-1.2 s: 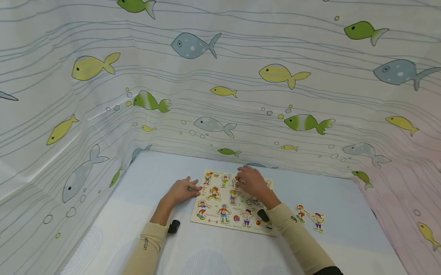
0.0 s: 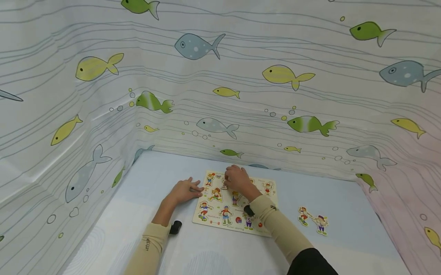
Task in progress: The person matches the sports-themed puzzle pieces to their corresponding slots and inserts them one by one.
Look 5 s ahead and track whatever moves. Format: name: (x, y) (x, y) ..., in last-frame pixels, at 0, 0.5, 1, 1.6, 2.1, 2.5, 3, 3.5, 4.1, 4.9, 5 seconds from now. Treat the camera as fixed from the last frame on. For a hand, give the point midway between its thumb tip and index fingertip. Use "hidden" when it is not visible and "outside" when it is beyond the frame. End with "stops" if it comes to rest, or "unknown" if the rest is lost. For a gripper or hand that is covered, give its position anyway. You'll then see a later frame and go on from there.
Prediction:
right hand: (221, 183) (222, 183) (223, 183) (226, 182) (231, 187) (240, 193) (251, 198) (263, 201) (279, 204) (298, 210) (300, 212)

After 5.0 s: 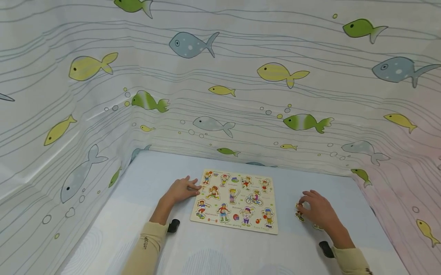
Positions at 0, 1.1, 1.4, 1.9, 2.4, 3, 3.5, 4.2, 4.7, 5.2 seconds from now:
skateboarder puzzle piece: (300, 213) (298, 209) (291, 205) (279, 203) (262, 203) (242, 203) (225, 204) (205, 208) (201, 209) (201, 209)
right hand: (296, 209) (297, 211) (289, 206) (277, 204) (259, 203) (238, 202) (222, 204) (203, 206) (198, 207) (199, 209)

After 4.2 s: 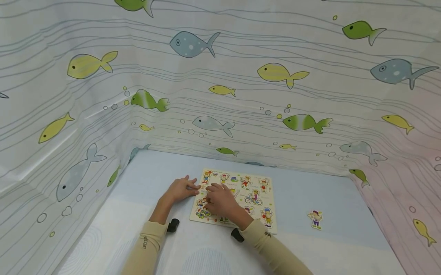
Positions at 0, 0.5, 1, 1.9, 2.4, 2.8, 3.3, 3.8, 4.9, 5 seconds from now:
right hand: (202, 206) (198, 207) (198, 209) (209, 201) (228, 199) (241, 201) (257, 200) (272, 202) (305, 210) (308, 212)

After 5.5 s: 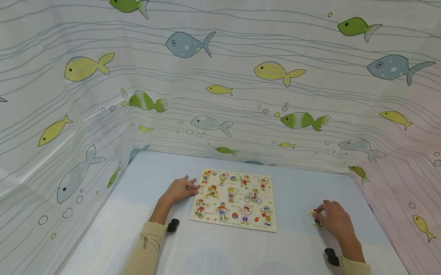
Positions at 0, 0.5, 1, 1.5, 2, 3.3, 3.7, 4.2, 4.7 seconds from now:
purple-capped child puzzle piece: (316, 218) (316, 218) (312, 215) (305, 208) (294, 203) (251, 212) (246, 215) stops
right hand: (313, 216) (314, 219) (311, 217) (304, 210) (291, 205) (247, 212) (242, 215) stops

